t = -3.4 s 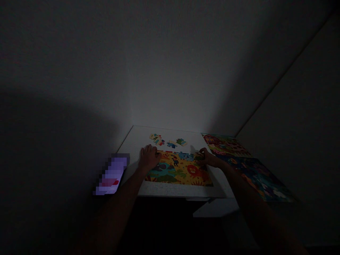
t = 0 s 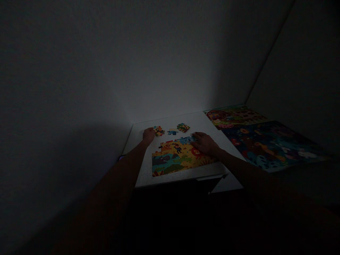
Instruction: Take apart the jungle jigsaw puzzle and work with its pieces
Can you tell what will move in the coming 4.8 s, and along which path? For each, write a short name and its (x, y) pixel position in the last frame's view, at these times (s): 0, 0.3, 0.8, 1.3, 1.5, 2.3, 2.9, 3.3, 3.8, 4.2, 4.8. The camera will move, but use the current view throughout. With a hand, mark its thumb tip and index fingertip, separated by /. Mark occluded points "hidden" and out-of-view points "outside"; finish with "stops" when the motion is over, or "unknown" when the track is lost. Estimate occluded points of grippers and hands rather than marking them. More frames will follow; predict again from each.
light blue puzzle piece: (189, 140) (189, 140) (191, 139) (190, 137) (188, 136) (189, 135) (182, 126) stops
orange puzzle piece: (166, 146) (166, 146) (167, 146) (168, 145) (169, 145) (168, 145) (166, 144) (165, 142) (163, 135) (160, 131) (158, 133)
right hand: (192, 142)/(192, 134) (191, 142)/(192, 135) (192, 143)/(194, 135) (191, 139)/(193, 133) (191, 136)/(189, 132) (193, 133)/(188, 133) (185, 128)/(187, 125) (185, 128)/(186, 126) (184, 129)/(184, 126) (182, 129)/(181, 124) (182, 133)/(181, 131)

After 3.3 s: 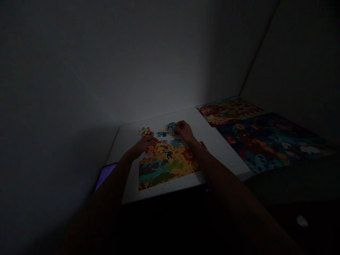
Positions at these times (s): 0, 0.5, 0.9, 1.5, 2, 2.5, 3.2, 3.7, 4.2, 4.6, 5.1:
orange puzzle piece: (154, 147) (151, 139) (148, 134) (146, 136) (146, 136) hidden hidden hidden hidden hidden hidden
yellow patterned puzzle piece: hidden (163, 147) (163, 147) (163, 147) (162, 147) (149, 132) (144, 136) stops
blue and yellow puzzle piece: (176, 143) (176, 143) (176, 143) (176, 143) (175, 140) (175, 136) (174, 130) (168, 129) (168, 129) hidden hidden
yellow puzzle piece: hidden hidden hidden hidden hidden hidden (178, 151) (178, 151) (180, 149) (169, 135) (173, 128)
left hand: (156, 144)/(158, 143) (152, 134)/(152, 132) (146, 133)/(145, 129) (166, 150)/(162, 141) (166, 150)/(162, 143) (148, 131)/(147, 128) (151, 159)/(154, 159) (145, 161)/(149, 155) (145, 162)/(149, 157) (147, 160)/(149, 158) (148, 159)/(150, 158)
right hand: (175, 128)/(177, 126) (174, 130)/(174, 126) (172, 130)/(172, 124) (173, 134)/(172, 132) (174, 148)/(173, 137) unknown

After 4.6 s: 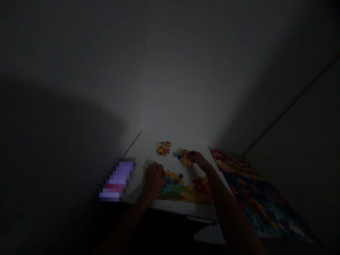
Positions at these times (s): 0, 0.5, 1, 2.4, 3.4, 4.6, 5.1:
teal and orange puzzle piece: hidden (162, 175) (161, 175) (163, 146) stops
yellow and orange edge puzzle piece: hidden hidden hidden hidden (208, 180) (203, 171) (193, 157)
left hand: (161, 172)/(163, 171) (163, 171)/(164, 171) (164, 170)/(165, 171) (165, 142)/(164, 142) (166, 176)/(167, 172) (169, 179)/(167, 172) (170, 180)/(167, 172)
right hand: (186, 156)/(187, 157) (198, 161)/(196, 161) (199, 177)/(200, 175) (204, 177)/(202, 177) (209, 187)/(208, 179) (204, 167)/(207, 167) (194, 155)/(197, 156)

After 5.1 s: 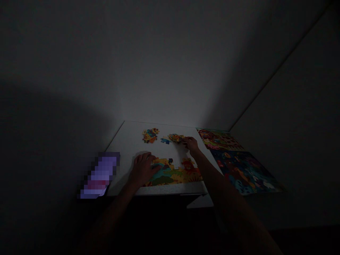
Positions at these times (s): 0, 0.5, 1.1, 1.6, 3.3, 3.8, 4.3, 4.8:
teal animal puzzle piece: (159, 164) (159, 164) (158, 162) (160, 161) hidden (150, 137) stops
left hand: (158, 166)/(156, 159) (159, 167)/(155, 160) (158, 165)/(156, 159) (160, 159)/(159, 157) unknown
right hand: (182, 138)/(185, 139) (187, 152)/(185, 150) (183, 163)/(186, 158) (183, 163)/(186, 159) (183, 162)/(186, 159) (182, 163)/(188, 159) (185, 162)/(186, 158) (185, 160)/(183, 158)

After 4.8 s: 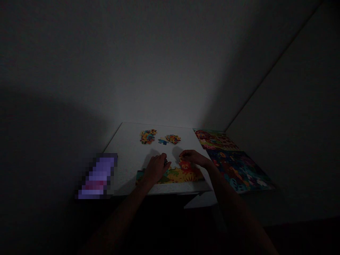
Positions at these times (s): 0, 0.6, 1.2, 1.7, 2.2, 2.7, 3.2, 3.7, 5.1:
red lion puzzle piece: (185, 164) (186, 164) (183, 164) (181, 159) (177, 148) (173, 139) stops
yellow and dark blue puzzle piece: (166, 163) (166, 163) (166, 163) (166, 163) (166, 163) (157, 151) (148, 137) stops
red and orange corner puzzle piece: (198, 175) (198, 175) (198, 175) (198, 175) (198, 175) (198, 175) (198, 175) (198, 175) (198, 163)
left hand: (169, 163)/(166, 160) (169, 163)/(166, 160) (169, 162)/(166, 160) (169, 162)/(166, 160) (166, 160)/(166, 158) (156, 145)/(154, 145) (148, 129)/(149, 129) (147, 146)/(148, 145) (146, 180)/(141, 170)
right hand: (181, 160)/(180, 158) (183, 159)/(181, 158) (182, 157)/(178, 157) (181, 153)/(179, 153) unknown

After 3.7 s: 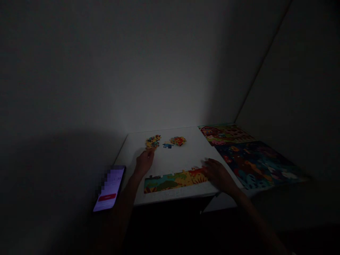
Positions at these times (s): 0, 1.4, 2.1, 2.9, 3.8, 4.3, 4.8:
red and orange corner puzzle piece: (206, 174) (206, 163) (182, 140) stops
green corner puzzle piece: (151, 185) (151, 185) (151, 185) (153, 187) (153, 177) (152, 176) (152, 140)
teal and green puzzle piece: (165, 183) (165, 183) (165, 183) (165, 183) (162, 176) (154, 142) (154, 142)
left hand: (152, 153)/(153, 152) (155, 187)/(149, 178) (157, 201)/(159, 189) (156, 195)/(161, 188) (150, 179)/(157, 178) (145, 180)/(159, 174) (150, 137)/(154, 135)
right hand: (204, 171)/(205, 164) (204, 160)/(207, 157) (182, 140)/(183, 135) (196, 173)/(198, 164) stops

